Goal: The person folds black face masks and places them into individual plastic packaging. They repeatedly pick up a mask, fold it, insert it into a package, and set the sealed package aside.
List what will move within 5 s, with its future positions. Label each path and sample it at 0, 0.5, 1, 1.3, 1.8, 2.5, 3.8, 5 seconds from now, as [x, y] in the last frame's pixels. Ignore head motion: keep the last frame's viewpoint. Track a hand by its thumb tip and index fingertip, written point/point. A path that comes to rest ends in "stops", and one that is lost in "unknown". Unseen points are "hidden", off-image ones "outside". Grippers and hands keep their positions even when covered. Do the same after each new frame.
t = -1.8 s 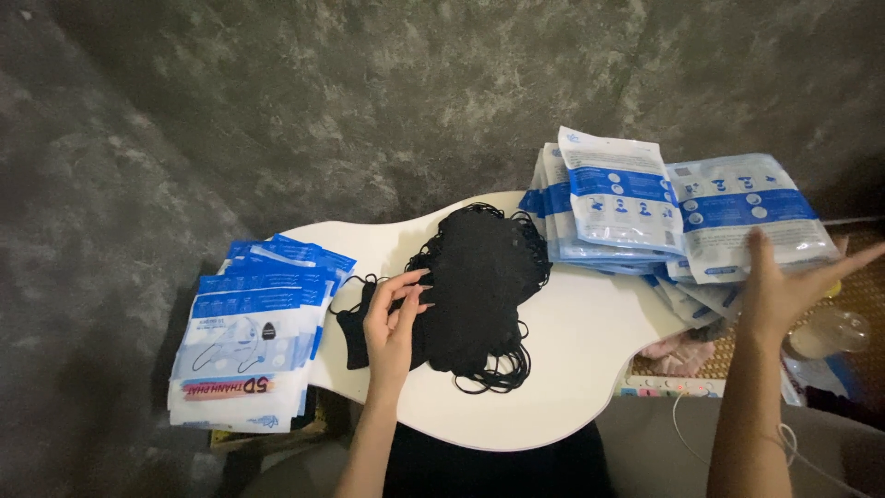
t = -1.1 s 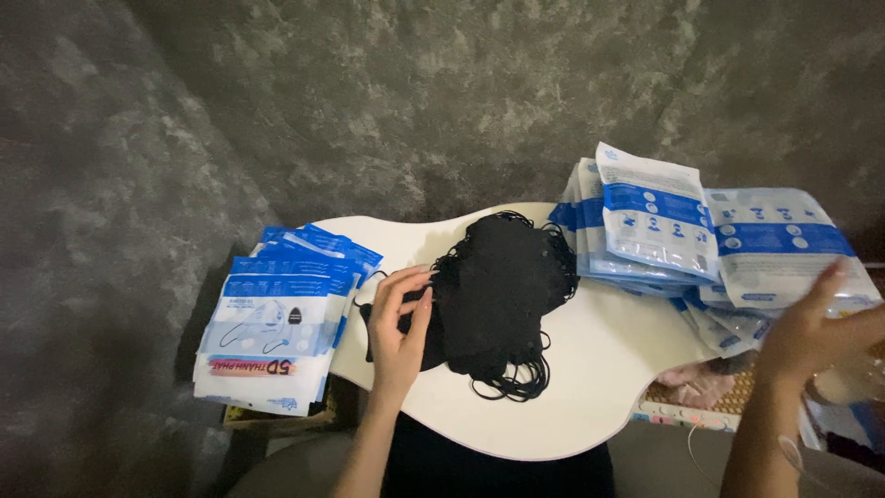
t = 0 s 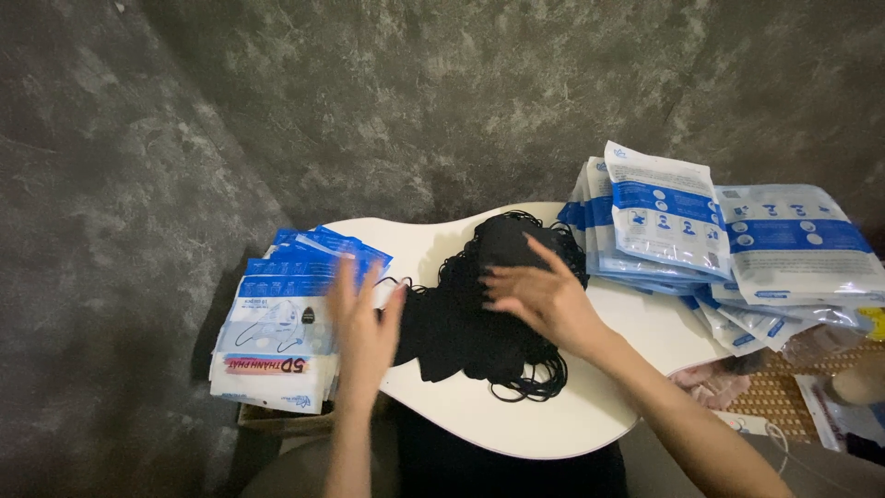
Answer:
stack of black face masks: [498, 270] [476, 258] [423, 229] [439, 236] [448, 243] [470, 250] [444, 240] [445, 246]
left hand: [401, 291]/[380, 263] [462, 255]/[467, 246] [398, 230]/[383, 215] [412, 241]/[400, 223] [421, 240]/[417, 222] [422, 245]/[448, 233] [407, 242]/[409, 226] [413, 245]/[405, 228]
right hand: [488, 305]/[492, 306] [505, 236]/[504, 248] [483, 362]/[465, 328] [476, 341]/[466, 325] [473, 347]/[475, 334] [488, 234]/[500, 228] [481, 233]/[486, 218] [479, 353]/[477, 329]

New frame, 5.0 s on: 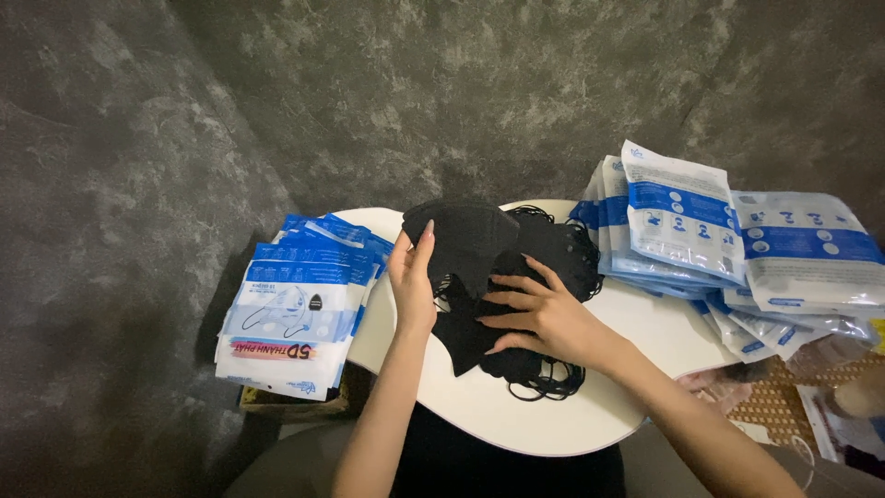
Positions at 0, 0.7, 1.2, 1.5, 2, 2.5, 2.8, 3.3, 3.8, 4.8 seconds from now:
stack of black face masks: [459, 242] [468, 249] [439, 233] [442, 232] [420, 224] [458, 247] [436, 234] [446, 237] [464, 250] [492, 238]
left hand: [428, 239]/[419, 221] [425, 244]/[424, 224] [411, 230]/[404, 218] [412, 228]/[403, 215] [392, 233]/[384, 218] [462, 239]/[448, 216] [403, 230]/[390, 214] [413, 230]/[406, 215] [433, 238]/[438, 222] [470, 220]/[462, 200]
right hand: [490, 351]/[488, 326] [496, 214]/[510, 224] [512, 288]/[510, 275] [504, 350]/[489, 326] [501, 268]/[503, 268] [491, 224]/[501, 224] [533, 260]/[529, 252] [528, 361]/[516, 333] [508, 240]/[521, 242] [536, 366]/[511, 325]

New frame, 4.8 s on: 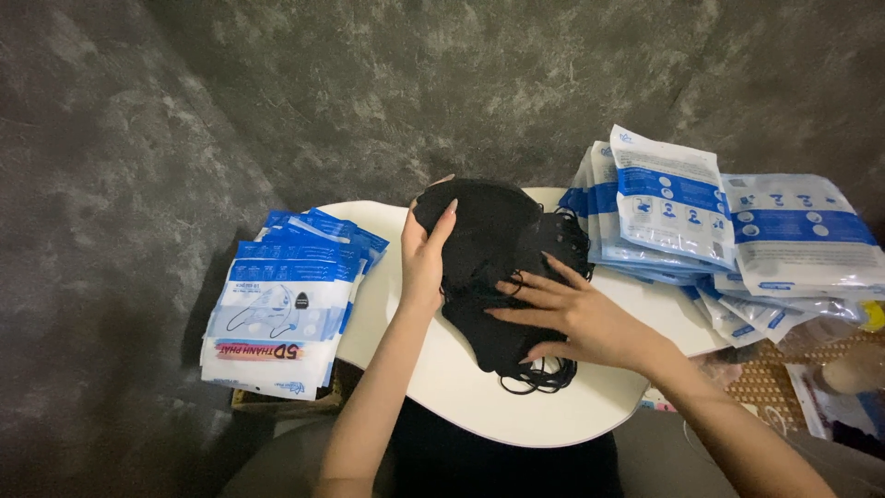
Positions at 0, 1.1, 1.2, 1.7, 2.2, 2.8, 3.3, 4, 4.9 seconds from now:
stack of black face masks: [477, 228] [466, 254] [469, 254] [433, 239] [436, 242] [439, 245] [439, 244] [442, 253] [428, 244]
left hand: [453, 210]/[445, 190] [427, 239]/[426, 228] [431, 240]/[427, 229] [399, 228]/[392, 212] [401, 231]/[394, 217] [409, 233]/[405, 219] [405, 234]/[409, 223] [434, 241]/[432, 227] [410, 240]/[401, 229]
right hand: [525, 357]/[498, 317] [489, 234]/[507, 232] [482, 226]/[502, 227] [531, 274]/[528, 267] [519, 347]/[501, 315] [522, 367]/[490, 325] [503, 306]/[507, 289] [474, 222]/[488, 220] [527, 324]/[514, 303]

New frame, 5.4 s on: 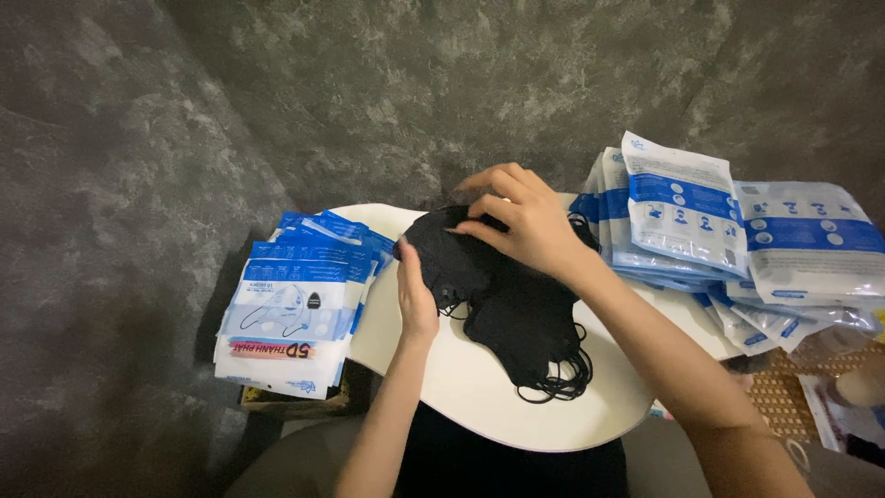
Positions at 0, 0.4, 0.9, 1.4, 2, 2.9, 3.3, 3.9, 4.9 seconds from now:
stack of black face masks: [451, 250] [436, 242] [437, 237] [435, 238] [464, 250] [499, 291] [501, 298] [496, 306] [500, 325]
left hand: [409, 253]/[413, 237] [417, 241]/[400, 230] [414, 242]/[395, 232] [414, 236]/[395, 231] [425, 232]/[413, 214] [481, 271]/[447, 227] [488, 281]/[478, 243] [468, 267]/[468, 231] [482, 286]/[500, 276]
right hand: [454, 229]/[473, 217] [502, 226]/[506, 193] [530, 324]/[547, 264] [533, 294]/[540, 281] [568, 246]/[568, 252] [522, 252]/[514, 259] [512, 258]/[501, 274] [517, 272]/[503, 265] [527, 289]/[518, 273]

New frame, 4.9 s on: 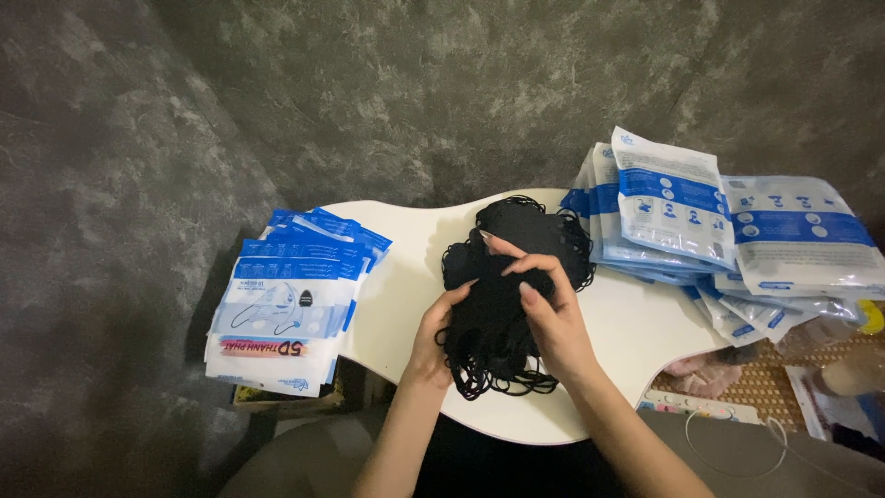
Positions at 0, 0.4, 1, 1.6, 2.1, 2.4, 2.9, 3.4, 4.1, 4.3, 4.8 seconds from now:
stack of black face masks: [491, 318] [501, 288] [498, 298] [493, 298] [497, 310] [496, 309] [497, 294] [519, 282] [501, 289] stops
left hand: [473, 280]/[491, 270] [490, 286]/[473, 261] [484, 284]/[474, 255] [468, 260]/[471, 258] [475, 269]/[491, 258] [477, 268]/[491, 257] [478, 262]/[468, 246] [517, 321]/[498, 280] [485, 259]/[484, 246] [490, 252]/[486, 252] [492, 288]/[488, 242]
right hand: [518, 282]/[509, 266] [520, 258]/[513, 253] [507, 282]/[493, 281] [498, 286]/[508, 257] [491, 328]/[501, 249] [494, 320]/[505, 266] [503, 277]/[508, 261] [539, 252]/[525, 226] [499, 279]/[506, 267] [505, 269]/[508, 261] [507, 282]/[493, 272]

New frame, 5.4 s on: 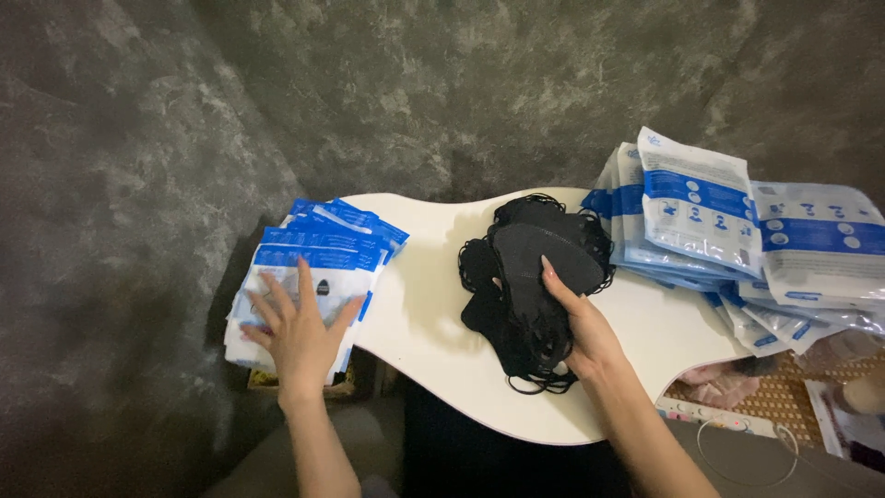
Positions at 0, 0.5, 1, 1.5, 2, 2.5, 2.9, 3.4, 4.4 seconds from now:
empty blue and white mask package: [295, 308] [323, 301] [342, 213] [454, 216] [487, 258] [479, 249] [481, 247] [491, 237] [472, 221]
left hand: [362, 297]/[297, 263] [382, 298]/[339, 273] [340, 280]/[343, 262] [411, 248]/[383, 230] [489, 293]/[479, 258] [468, 290]/[471, 250] [461, 279]/[475, 275] [461, 273]/[465, 276] [477, 259]/[481, 238]
right hand: [531, 262]/[525, 253] [534, 263]/[531, 256] [537, 265]/[531, 258] [551, 273]/[540, 256] [559, 271]/[548, 254] [544, 271]/[537, 259] [535, 272]/[538, 263] [525, 263]/[531, 255] [532, 241]/[538, 241]

